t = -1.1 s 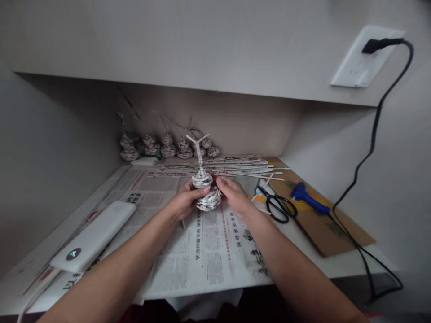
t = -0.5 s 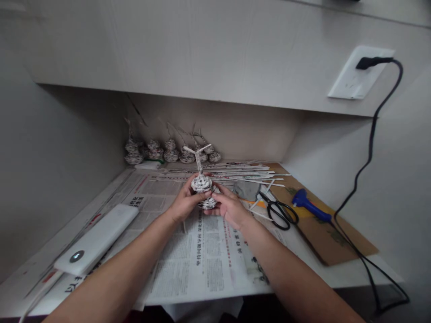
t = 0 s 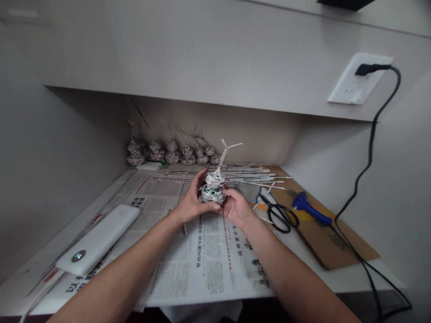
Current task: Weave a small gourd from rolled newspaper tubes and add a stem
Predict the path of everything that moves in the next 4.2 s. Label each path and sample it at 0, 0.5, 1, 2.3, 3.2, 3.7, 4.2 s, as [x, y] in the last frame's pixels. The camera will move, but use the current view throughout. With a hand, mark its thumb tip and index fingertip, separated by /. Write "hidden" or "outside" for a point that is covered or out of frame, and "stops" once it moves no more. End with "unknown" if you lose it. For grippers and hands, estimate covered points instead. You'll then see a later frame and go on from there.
woven newspaper gourd with forked stem: [214, 187] [207, 178] [210, 178] [213, 188] [165, 183] stops
left hand: [219, 206]/[208, 170] [207, 185]/[206, 178] [211, 191]/[207, 177] [214, 194]/[211, 177] [154, 170]/[153, 170] [165, 192]/[159, 201] [164, 186]/[159, 181]
right hand: [222, 192]/[215, 186] [214, 192]/[213, 184] [219, 188]/[219, 177] [217, 190]/[215, 187] [218, 192]/[215, 193] [210, 199]/[212, 202] [208, 200]/[214, 205]

